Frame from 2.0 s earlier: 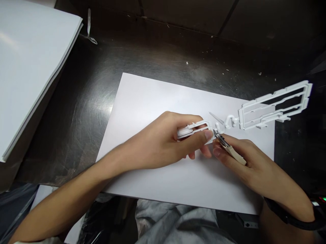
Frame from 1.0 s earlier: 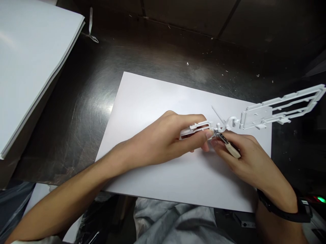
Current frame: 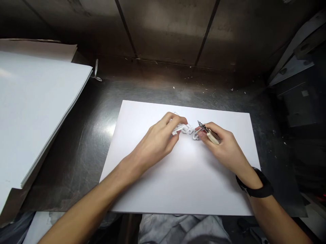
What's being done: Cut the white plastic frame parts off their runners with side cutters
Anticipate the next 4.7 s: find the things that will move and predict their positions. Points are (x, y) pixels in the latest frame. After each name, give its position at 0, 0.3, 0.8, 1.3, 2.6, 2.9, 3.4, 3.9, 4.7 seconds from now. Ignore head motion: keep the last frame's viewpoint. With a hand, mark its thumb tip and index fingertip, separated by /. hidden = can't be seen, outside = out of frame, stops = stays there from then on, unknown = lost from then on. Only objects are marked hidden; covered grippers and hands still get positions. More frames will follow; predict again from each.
side cutters with cream handles: (208, 132) (229, 126) (224, 125) (231, 124) (229, 124) (227, 124) (224, 126) (222, 127) (232, 124)
white plastic frame part: (179, 129) (178, 128) (188, 144) (182, 143) (180, 143) (174, 138) (173, 136) (179, 139) (182, 141)
white plastic frame part: (198, 130) (193, 137) (206, 148) (203, 140) (202, 141) (196, 134) (194, 132) (199, 137) (207, 131)
white S-shaped plastic runner: (195, 134) (208, 143) (218, 132) (207, 114) (203, 112) (195, 105) (192, 103) (199, 110) (209, 107)
left hand: (181, 132)/(188, 124) (186, 131)/(191, 119) (207, 155)/(206, 141) (195, 135)/(204, 126) (196, 140)/(202, 128) (192, 132)/(194, 121) (192, 132)/(192, 122) (195, 136)/(197, 127) (203, 154)/(198, 128)
right hand: (200, 132)/(198, 131) (212, 131)/(214, 138) (215, 126)/(216, 132) (212, 131)/(212, 135) (213, 130)/(213, 136) (212, 131)/(208, 136) (209, 133)/(205, 139) (206, 135)/(206, 141) (213, 130)/(216, 137)

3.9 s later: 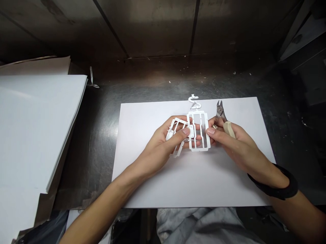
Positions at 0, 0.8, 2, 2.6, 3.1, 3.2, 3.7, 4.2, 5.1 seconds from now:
side cutters with cream handles: (223, 117) (233, 112) (248, 109) (207, 143) (227, 119) (226, 122) (247, 116) (221, 136) (220, 142)
white plastic frame part: (177, 136) (180, 138) (172, 130) (183, 153) (173, 145) (173, 146) (171, 145) (163, 131) (169, 137)
white plastic frame part: (199, 131) (207, 123) (215, 117) (190, 135) (184, 130) (185, 132) (183, 133) (179, 130) (185, 137)
white S-shaped plastic runner: (195, 102) (206, 97) (219, 90) (196, 112) (191, 102) (193, 103) (189, 105) (201, 114) (211, 126)
left hand: (193, 131)/(195, 121) (204, 149)/(196, 123) (188, 124)/(188, 124) (196, 126)/(207, 128) (187, 122)/(192, 115) (187, 121)/(192, 116) (185, 118)/(192, 121) (189, 137)/(188, 128) (195, 145)/(197, 139)
right hand: (206, 128)/(207, 134) (213, 121)/(218, 128) (222, 117)/(226, 124) (194, 145)/(192, 140) (212, 121)/(215, 132) (211, 123)/(214, 132) (221, 122)/(220, 135) (208, 139)/(220, 146) (211, 144)/(220, 148)

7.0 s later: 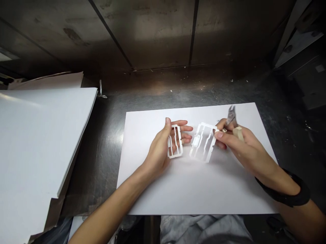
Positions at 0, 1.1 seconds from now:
side cutters with cream handles: (233, 122) (223, 123)
white plastic frame part: (204, 142) (189, 136)
right hand: (212, 133)/(216, 140) (211, 125)/(211, 130)

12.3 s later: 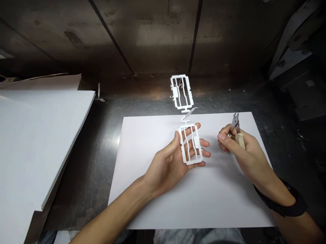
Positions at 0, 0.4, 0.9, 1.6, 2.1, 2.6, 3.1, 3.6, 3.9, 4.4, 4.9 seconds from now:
side cutters with cream handles: (236, 130) (239, 131) (240, 132) (240, 132) (237, 130) (222, 134) (216, 140) (214, 140) (214, 140) (212, 141) (223, 143)
pair of white plastic frames joined by a runner: (186, 118) (190, 118) (196, 126) (188, 120) (206, 127) (177, 110) (179, 109) (180, 111) (182, 117) (183, 122) (193, 123)
left hand: (181, 130)/(202, 128) (181, 132)/(207, 132) (182, 138)/(212, 140) (175, 128)/(201, 139) (205, 152)/(201, 146) (172, 125)/(191, 117) (173, 128)/(189, 115) (174, 131)/(192, 118) (175, 136)/(194, 120) (174, 138)/(195, 125) (192, 136)/(197, 144)
right hand: (219, 134)/(222, 143) (220, 135)/(222, 142) (220, 135)/(223, 143) (223, 132)/(223, 143) (223, 131)/(213, 132) (207, 138)/(205, 139) (202, 144)/(202, 146) (201, 143)/(201, 147) (201, 142)/(202, 148) (200, 142)/(198, 151) (209, 143)/(217, 151)

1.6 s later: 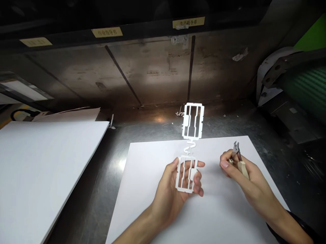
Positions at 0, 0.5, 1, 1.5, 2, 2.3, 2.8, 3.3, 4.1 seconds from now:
side cutters with cream handles: (238, 158) (235, 156) (223, 159) (218, 166) (216, 166) (215, 165) (214, 167) (225, 169) (221, 179)
pair of white plastic frames joined by a runner: (190, 147) (206, 155) (179, 140) (181, 138) (182, 140) (183, 145) (185, 149) (194, 151) (203, 158)
left hand: (178, 155)/(203, 165) (206, 180)/(203, 173) (175, 153)/(192, 145) (176, 155)/(190, 144) (177, 158)/(193, 146) (178, 163)/(195, 147) (177, 165)/(196, 152) (193, 164)/(199, 171) (198, 175)/(196, 183)
right hand: (222, 159)/(225, 170) (223, 157)/(214, 158) (209, 163)/(208, 165) (204, 170)/(205, 172) (204, 169)/(205, 173) (204, 168)/(206, 175) (202, 168)/(202, 178) (211, 170)/(221, 178) (216, 183)/(225, 189)

